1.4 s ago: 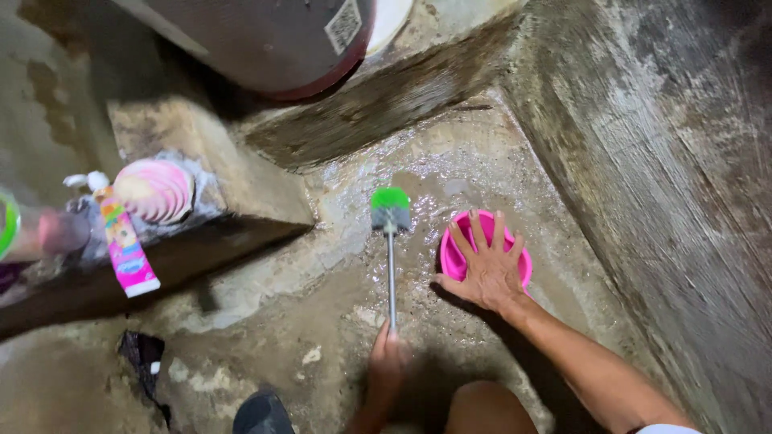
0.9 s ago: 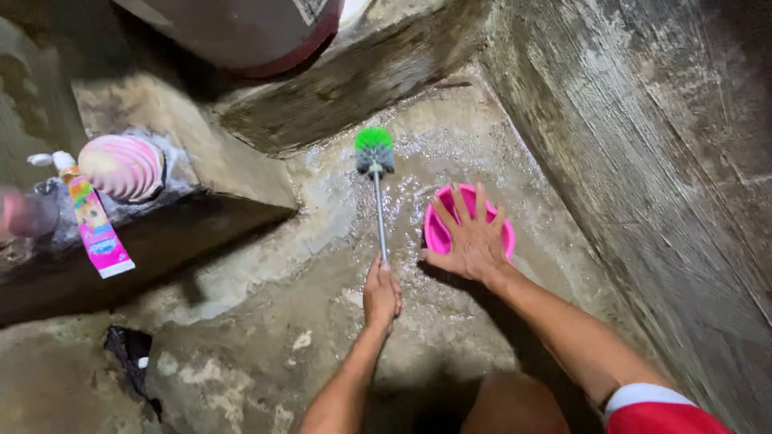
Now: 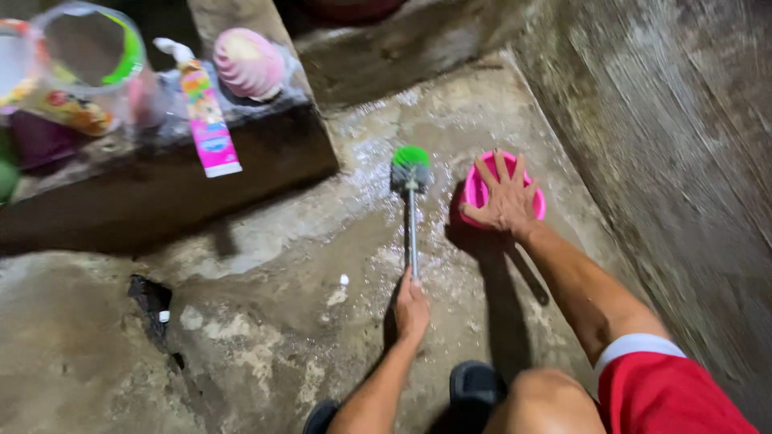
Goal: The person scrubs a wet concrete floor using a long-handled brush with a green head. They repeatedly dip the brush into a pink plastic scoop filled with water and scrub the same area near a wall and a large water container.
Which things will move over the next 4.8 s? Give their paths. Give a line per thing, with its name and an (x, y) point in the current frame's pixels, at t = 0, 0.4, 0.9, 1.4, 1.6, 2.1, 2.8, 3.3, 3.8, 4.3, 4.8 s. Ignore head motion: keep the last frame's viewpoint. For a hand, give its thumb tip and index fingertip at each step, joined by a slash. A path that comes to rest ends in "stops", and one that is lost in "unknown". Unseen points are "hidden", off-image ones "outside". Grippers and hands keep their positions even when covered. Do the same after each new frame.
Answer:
long-handled brush with green head: (411, 229) (405, 216) (406, 195) (410, 218) (405, 205) (401, 178) (406, 185) (400, 185) (402, 219) (403, 235) (394, 225)
pink plastic scoop: (504, 193) (504, 198) (495, 196) (498, 197) (498, 198) (497, 202) (497, 202) (495, 203) stops
left hand: (413, 287)/(412, 268) (414, 272)/(409, 255) (410, 245)/(405, 232) (417, 269)/(411, 257) (414, 253)/(407, 243) (405, 220)/(398, 210) (407, 229)/(399, 221) (406, 229)/(399, 218) (412, 267)/(404, 256) (412, 289)/(402, 276) (408, 278)/(399, 265)
right hand: (463, 210)/(477, 162) (459, 219)/(469, 168) (451, 212)/(468, 167) (450, 214)/(463, 173) (452, 219)/(461, 175) (449, 220)/(462, 174) (451, 221)/(462, 174) (448, 222)/(460, 176) stops

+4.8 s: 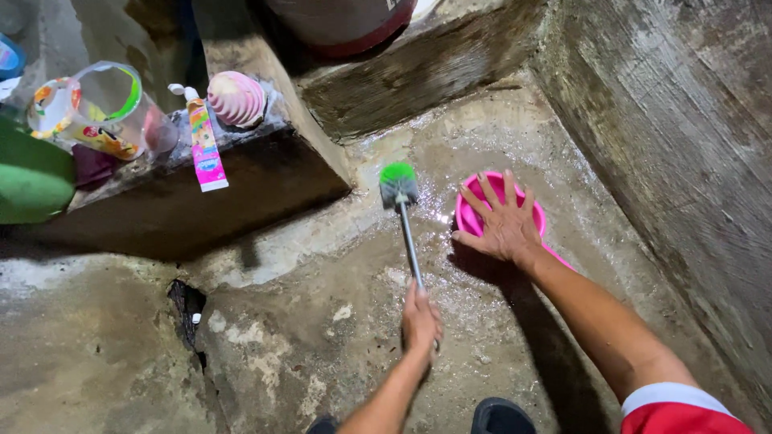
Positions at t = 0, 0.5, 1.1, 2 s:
long-handled brush with green head: (408, 241) (402, 226) (395, 233) (397, 233)
pink plastic scoop: (501, 213) (501, 212) (483, 217) (473, 222)
left hand: (422, 293)/(416, 281) (416, 271)/(411, 262) (406, 281)/(401, 270) (408, 280)/(406, 271)
right hand: (453, 236)/(463, 191) (455, 235)/(462, 189) (445, 245)/(440, 200) (429, 247)/(435, 202)

